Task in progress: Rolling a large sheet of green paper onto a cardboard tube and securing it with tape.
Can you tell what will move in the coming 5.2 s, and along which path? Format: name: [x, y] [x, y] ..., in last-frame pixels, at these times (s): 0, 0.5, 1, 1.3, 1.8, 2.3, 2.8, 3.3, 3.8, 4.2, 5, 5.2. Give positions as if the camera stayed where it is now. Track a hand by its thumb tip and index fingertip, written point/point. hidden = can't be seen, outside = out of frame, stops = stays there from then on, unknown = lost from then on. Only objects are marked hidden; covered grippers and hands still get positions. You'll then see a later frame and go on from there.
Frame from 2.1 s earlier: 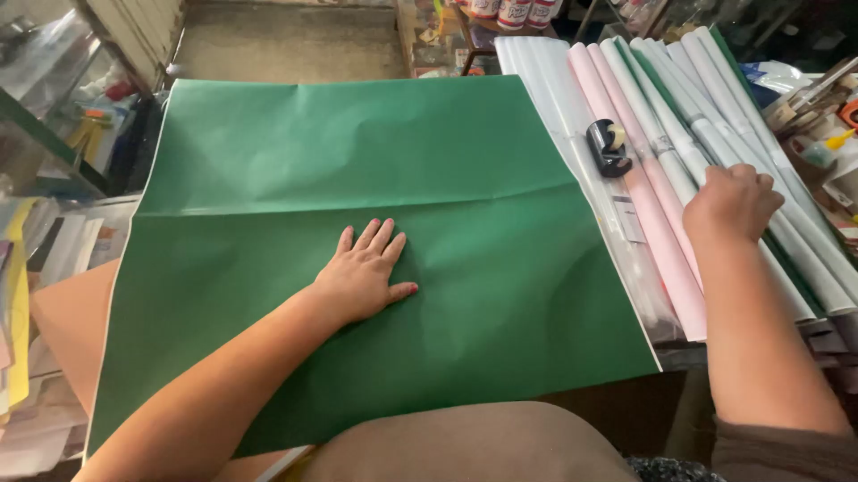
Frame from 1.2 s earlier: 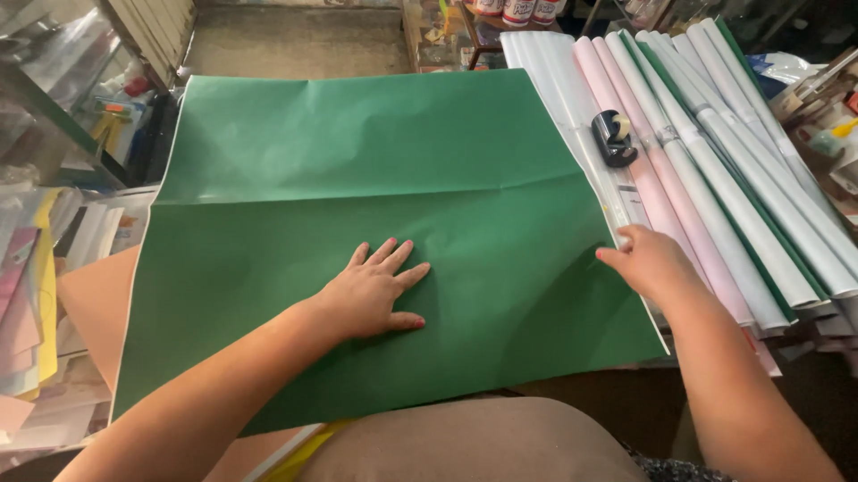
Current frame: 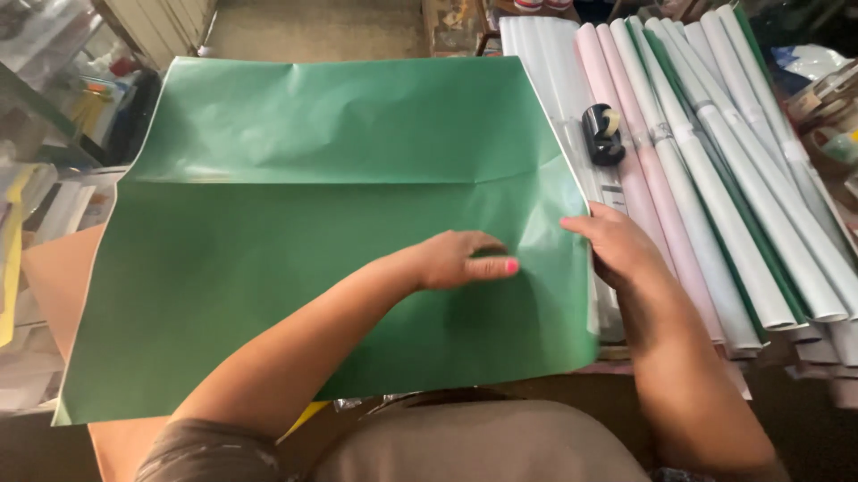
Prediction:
large green paper sheet with white back: [342, 217] [325, 207] [322, 211] [317, 208] [320, 203] [315, 202] [320, 205] [319, 200] [320, 202] [317, 199] [317, 200] [324, 193]
left hand: [512, 266]/[497, 255] [485, 354]/[499, 262] [554, 216]/[528, 251] [569, 232]/[528, 256] [563, 235]/[529, 255] [533, 249]/[526, 253] [543, 257]/[541, 254] [534, 283]/[530, 282] [538, 289]/[540, 274] [544, 291]/[540, 278] [529, 318]/[523, 294] [387, 327]/[393, 342]
right hand: [562, 220]/[560, 208] [554, 202]/[554, 190] [571, 198]/[543, 222] [579, 203]/[544, 224] [587, 212]/[545, 221] [589, 218]/[612, 195] [521, 302]/[557, 232] [553, 270]/[558, 242] [564, 273]/[566, 267] [548, 278]/[554, 267] [571, 276]/[575, 270] [585, 269]/[594, 270]

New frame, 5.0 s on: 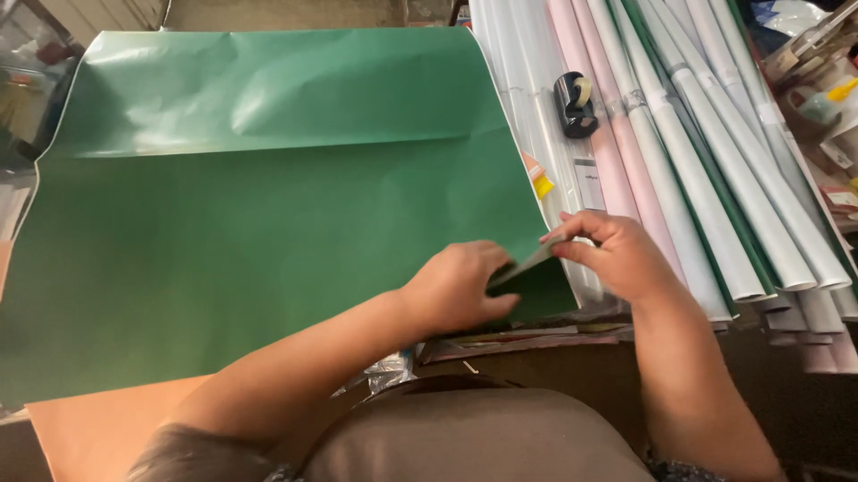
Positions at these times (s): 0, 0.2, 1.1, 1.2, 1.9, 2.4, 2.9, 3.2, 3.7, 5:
large green paper sheet with white back: [277, 185] [288, 177] [300, 166] [283, 165] [298, 172] [309, 164] [314, 166] [309, 165] [304, 165] [314, 170]
left hand: [508, 299]/[502, 274] [364, 314]/[371, 329] [59, 346]/[50, 269] [243, 334]/[239, 269] [294, 280]/[292, 264] [205, 303]/[221, 278] [76, 344]/[57, 307] [196, 303]/[197, 290] [227, 282]/[233, 261] [284, 291]/[295, 273]
right hand: [550, 254]/[554, 247] [564, 245]/[574, 246] [599, 218]/[595, 218] [598, 213]/[591, 218] [452, 268]/[450, 231] [438, 256]/[419, 233] [442, 258]/[424, 245] [440, 265]/[424, 248] [480, 261]/[464, 243] [497, 242]/[477, 214]

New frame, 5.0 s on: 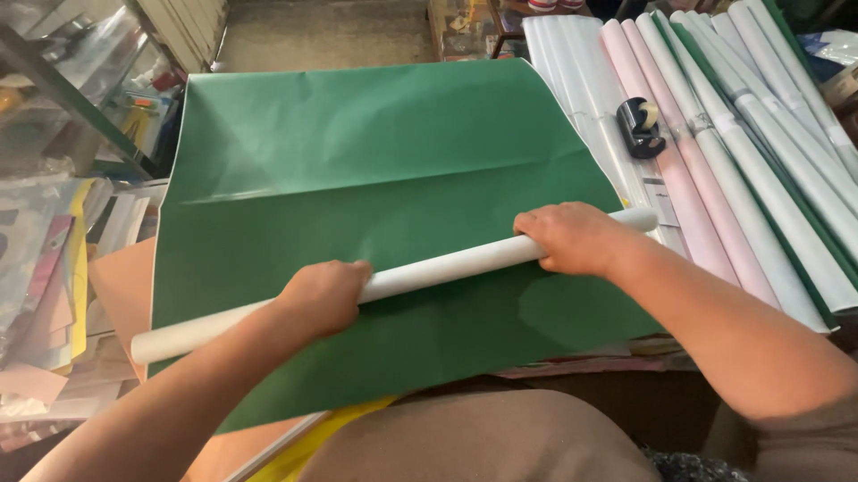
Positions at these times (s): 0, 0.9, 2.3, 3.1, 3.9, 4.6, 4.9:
left hand: [345, 302]/[355, 285] [350, 305]/[356, 287] [341, 295]/[344, 280] [332, 272]/[336, 271] [326, 271]/[333, 268] [325, 279]/[345, 271] [327, 270]/[332, 264]
right hand: [546, 260]/[527, 233] [512, 258]/[495, 231] [506, 258]/[496, 238] [518, 259]/[504, 238] [526, 250]/[518, 230] [523, 237]/[516, 218] [525, 234]/[521, 219]

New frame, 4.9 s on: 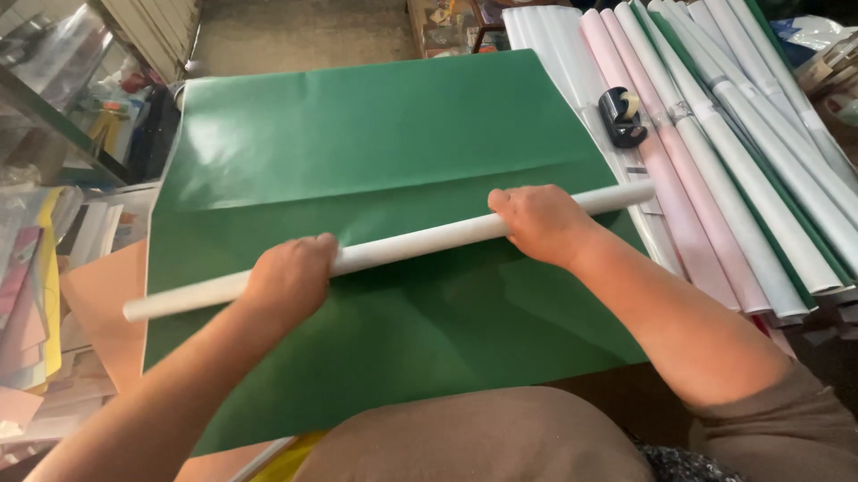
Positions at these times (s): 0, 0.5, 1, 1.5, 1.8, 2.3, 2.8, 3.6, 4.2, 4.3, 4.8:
large green paper sheet with white back: [373, 171] [368, 172] [361, 170] [367, 169] [366, 165] [368, 160] [359, 166] [361, 162] [365, 158] [373, 149] [369, 149]
left hand: [314, 268]/[319, 262] [310, 263]/[317, 262] [309, 256]/[314, 251] [304, 262]/[311, 264] [308, 266]/[313, 265] [303, 244]/[310, 239] [307, 265]/[316, 262] [312, 244]/[316, 236] [317, 238]/[317, 239] [315, 231]/[314, 229] [319, 237]/[323, 240]
right hand: [513, 225]/[508, 210] [517, 226]/[510, 213] [526, 230]/[516, 210] [527, 223]/[522, 203] [529, 224]/[524, 201] [531, 221]/[527, 205] [524, 213]/[523, 199] [519, 215]/[519, 203] [519, 211]/[515, 193] [520, 215]/[513, 195] [518, 205]/[513, 184]

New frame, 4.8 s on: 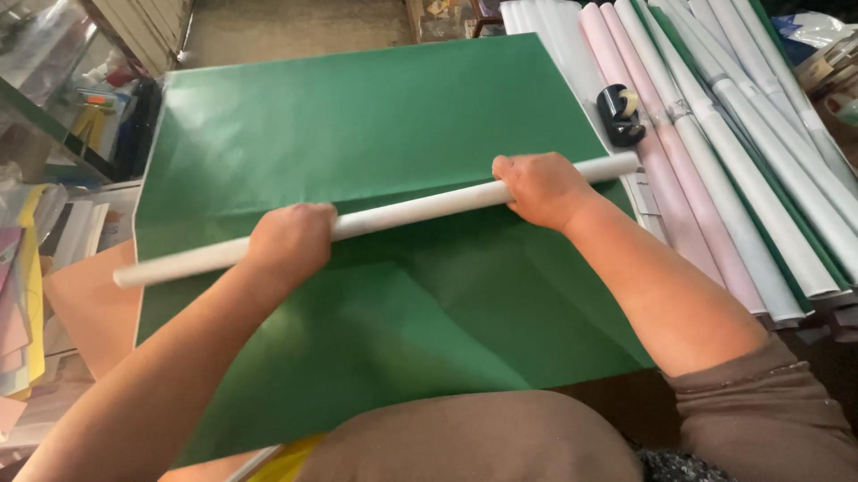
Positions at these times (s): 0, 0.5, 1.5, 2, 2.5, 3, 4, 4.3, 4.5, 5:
left hand: [314, 229]/[318, 232] [323, 235]/[323, 236] [324, 250]/[318, 253] [318, 215]/[317, 215] [319, 233]/[314, 246] [320, 225]/[316, 231] [328, 211]/[322, 216] [330, 226]/[318, 236] [326, 203]/[318, 207] [323, 214]/[318, 226]

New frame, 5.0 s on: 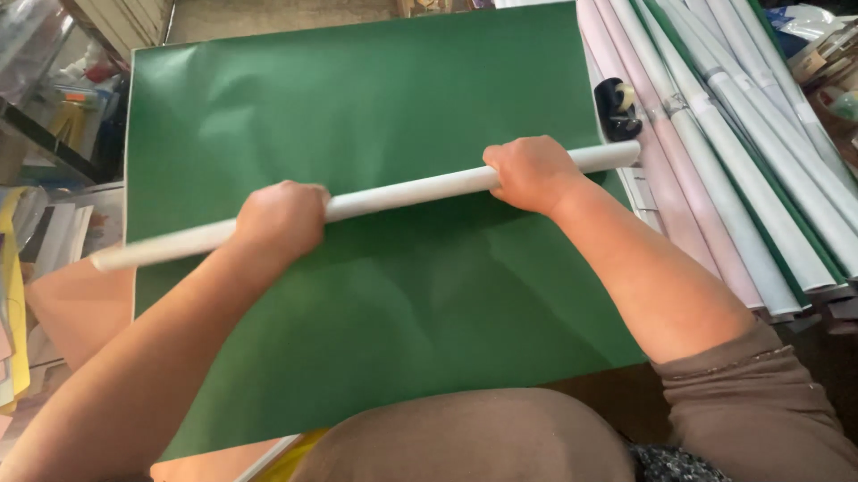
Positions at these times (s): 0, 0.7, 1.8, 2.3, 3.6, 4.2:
left hand: [311, 209]/[307, 221] [315, 195]/[312, 196] [309, 195]/[308, 196] [311, 215]/[310, 221] [309, 219]/[312, 223] [312, 188]/[309, 191]
right hand: [498, 183]/[502, 173] [488, 183]/[493, 173] [488, 197]/[493, 174] [490, 180]/[499, 170] [489, 165]/[503, 155] [484, 179]/[494, 166]

